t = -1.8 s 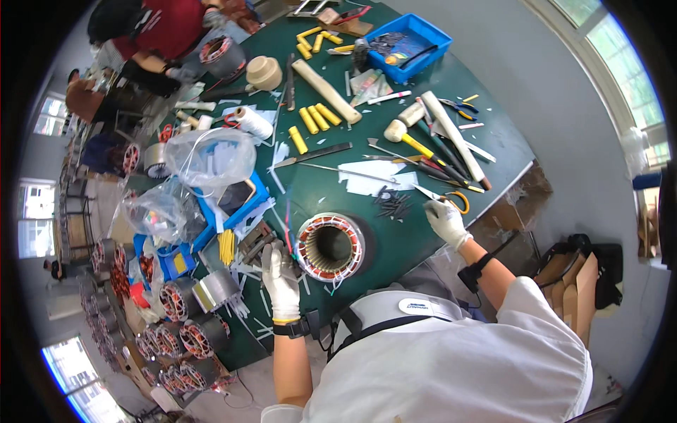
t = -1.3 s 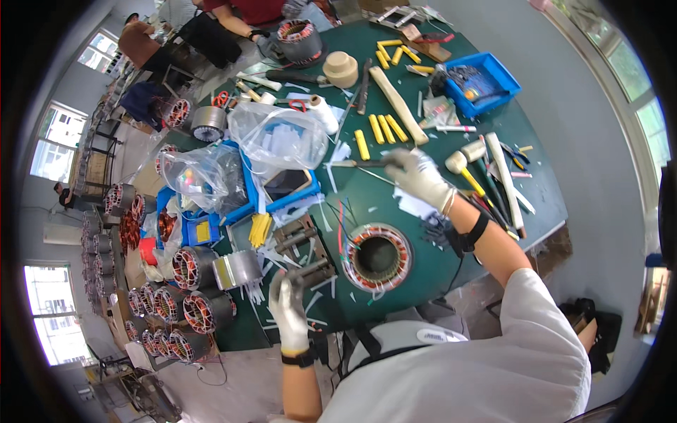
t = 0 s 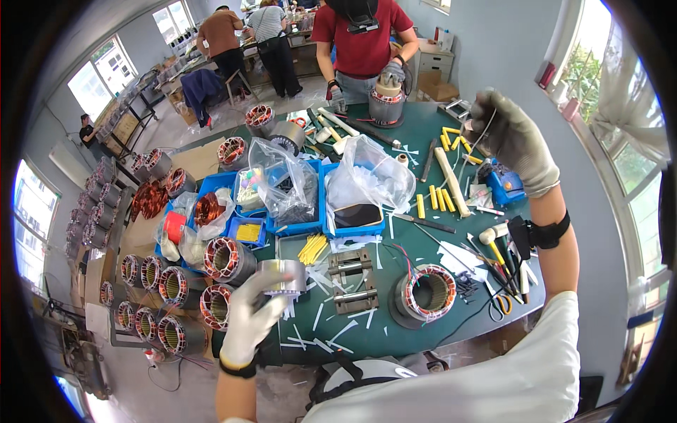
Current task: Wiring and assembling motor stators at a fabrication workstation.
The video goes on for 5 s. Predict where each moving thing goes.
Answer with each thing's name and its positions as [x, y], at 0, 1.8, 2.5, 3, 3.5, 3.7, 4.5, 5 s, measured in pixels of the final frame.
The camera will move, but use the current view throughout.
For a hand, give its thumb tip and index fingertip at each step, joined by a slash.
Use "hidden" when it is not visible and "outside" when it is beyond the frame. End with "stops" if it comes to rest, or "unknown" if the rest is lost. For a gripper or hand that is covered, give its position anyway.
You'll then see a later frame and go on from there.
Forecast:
spool of white cord: [402, 162] hidden [417, 181] [427, 177] stops
length of white binding cord: [481, 135] [348, 284] [350, 241] [357, 202] [482, 310] [491, 302] [416, 300] [384, 280]
right hand: [499, 96]/[476, 95] [434, 158]/[438, 158] [409, 173]/[413, 167] [444, 126]/[437, 112] [578, 148]/[576, 145] [568, 155]/[567, 149] [477, 302]/[466, 277] [492, 309]/[499, 304]

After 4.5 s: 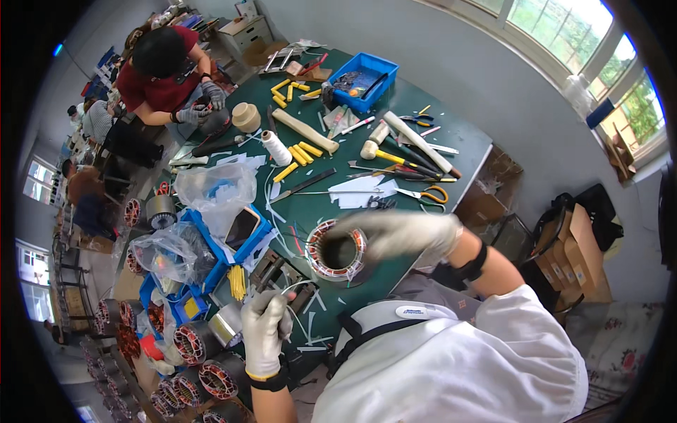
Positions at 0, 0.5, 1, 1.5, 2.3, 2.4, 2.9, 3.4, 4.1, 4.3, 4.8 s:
scissors with yellow and green handles: [424, 196] [428, 202] [340, 287] [334, 273] [424, 187] [429, 203] [422, 202] stops
length of white binding cord: [298, 286] [241, 298] [248, 280] [269, 252] [147, 165] [143, 199] [203, 292] [271, 358] hidden hidden hidden
left hand: [280, 298]/[290, 302] [220, 316]/[229, 312] [222, 310]/[233, 304] [261, 279]/[257, 245] [104, 202]/[117, 192] [110, 267]/[101, 255] [142, 412]/[141, 395] [194, 388]/[187, 368] [283, 337]/[282, 336] [330, 331]/[327, 332] [350, 316]/[344, 319]
right hand: [367, 242]/[345, 222] [435, 208]/[439, 199] [354, 267]/[361, 303] [351, 268]/[356, 296] [420, 199]/[432, 194] [427, 213]/[439, 204] [425, 192]/[425, 190] [429, 186]/[423, 179] [452, 295]/[455, 293] [448, 300]/[451, 295] [460, 298]/[460, 294]

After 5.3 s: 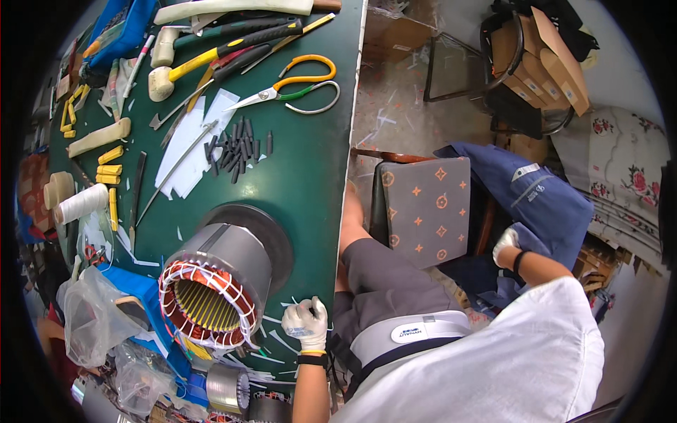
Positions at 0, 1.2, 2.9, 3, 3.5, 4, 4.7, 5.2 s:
length of white binding cord: hidden hidden [365, 321] [359, 312] [350, 296] [359, 307] [350, 312] [350, 309]
chair with patterned cushion: [425, 211] [408, 182] hidden hidden hidden hidden hidden hidden
thin metal lacing needle: hidden hidden [363, 328] [346, 326] [349, 293] [341, 313] hidden hidden
left hand: [311, 298]/[308, 306] [322, 294]/[318, 302] [373, 343]/[394, 324] [362, 334]/[382, 314] [352, 297]/[346, 294] [344, 322]/[345, 305] [352, 310]/[356, 304] [371, 286]/[375, 289]
right hand: [494, 254]/[492, 251] [391, 170]/[381, 161] [361, 313]/[347, 311] [356, 300]/[341, 301] [355, 290]/[344, 295] [345, 303]/[334, 299] [349, 314]/[345, 313] [355, 310]/[356, 307]

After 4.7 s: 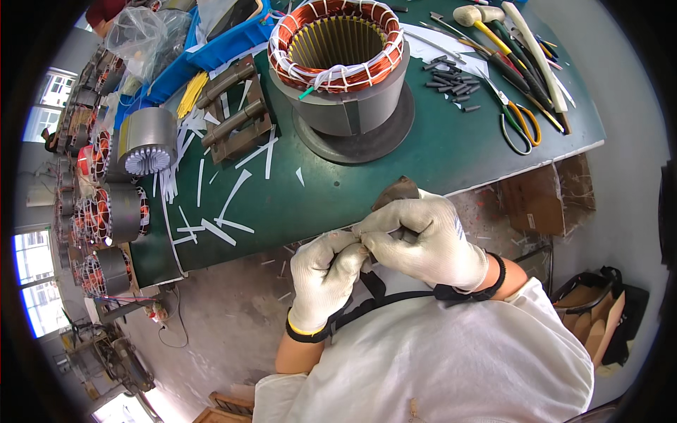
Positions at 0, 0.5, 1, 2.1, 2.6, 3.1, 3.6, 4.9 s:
length of white binding cord: [360, 239] [353, 243] [347, 247] [409, 227] [438, 214] [421, 219] [389, 227] [392, 257]
thin metal lacing needle: hidden hidden hidden hidden hidden hidden [338, 291] [369, 259]
left hand: [360, 243]/[363, 248] [378, 263]/[372, 271] [265, 272]/[274, 285] [274, 273]/[277, 273] [237, 283]/[237, 284] [325, 317]/[324, 308] [329, 251]/[369, 260] [370, 261]/[359, 259]
right hand: [370, 231]/[363, 229] [372, 242]/[374, 242] [417, 269]/[405, 256] [576, 143]/[565, 127] unknown

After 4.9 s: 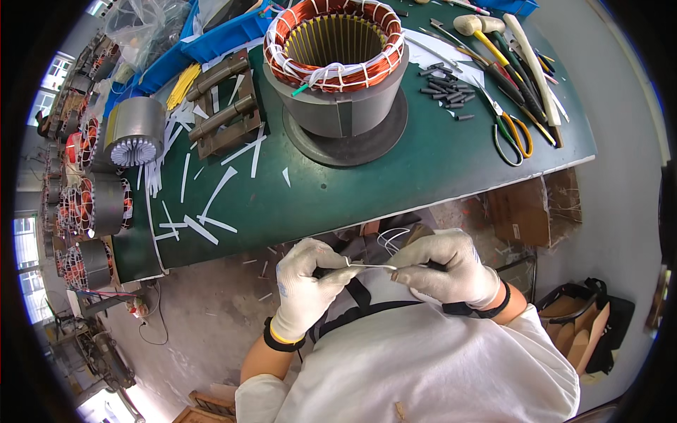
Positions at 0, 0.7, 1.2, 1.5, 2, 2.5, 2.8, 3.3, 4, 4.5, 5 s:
length of white binding cord: [379, 264] [358, 274] [343, 264] [360, 250] [398, 232] [344, 241] [335, 247] [357, 226] [357, 229] [355, 244] [362, 236]
red-handled hand tool: hidden hidden hidden hidden [511, 74] [502, 77] [493, 80] [384, 233] [379, 237] [390, 222] [390, 242]
thin metal lacing needle: [354, 265] [331, 274] hidden hidden hidden hidden hidden hidden hidden hidden hidden
left hand: [355, 267]/[344, 264] [328, 275]/[310, 282] [291, 255]/[276, 235] [316, 278]/[308, 279] [322, 285]/[315, 283] [313, 293]/[312, 293] [312, 279]/[314, 280] [310, 213]/[331, 240] [310, 215]/[330, 242] [320, 218]/[333, 250] [339, 232]/[353, 235]
right hand: [399, 281]/[392, 272] [384, 282]/[383, 280] [392, 279]/[388, 272] [411, 233]/[405, 228] [517, 82]/[514, 82] [501, 65]/[503, 66] [497, 91]/[494, 89] [370, 238]/[396, 237] [367, 241]/[390, 238] [370, 239]/[365, 240] [376, 250]/[374, 234]

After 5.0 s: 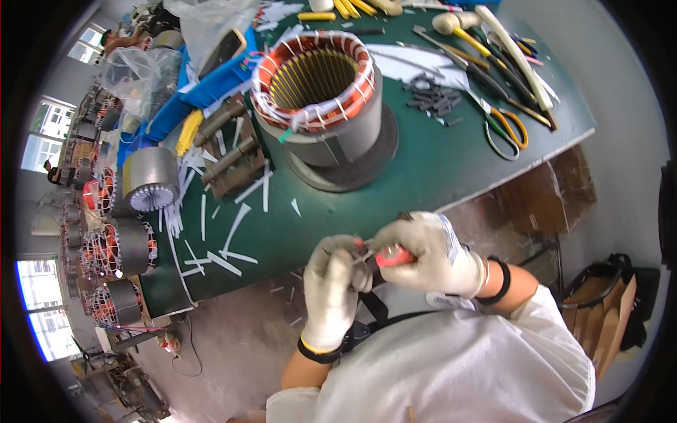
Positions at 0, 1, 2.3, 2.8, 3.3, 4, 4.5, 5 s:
length of white binding cord: [366, 255] [528, 157] [523, 161] [526, 161] [544, 188] [566, 233] [522, 243] [377, 254]
copper-wound stator with lead wires: [318, 97] [318, 97] [326, 106] [311, 109] [311, 110] [316, 122] [327, 123] [331, 115]
red-handled hand tool: [391, 257] [501, 85] stops
thin metal lacing needle: hidden hidden [463, 158] [462, 147] hidden hidden hidden [353, 174]
left hand: [345, 254]/[358, 255] [289, 177]/[265, 142] [272, 52]/[261, 44] [257, 64]/[240, 65] [257, 176]/[240, 85] [316, 218]/[280, 106] [335, 198]/[301, 105] [317, 183]/[317, 117]
right hand: [381, 265]/[378, 252] [482, 137]/[485, 111] [462, 157]/[463, 147] [463, 148]/[461, 141] [515, 177]/[508, 159] unknown

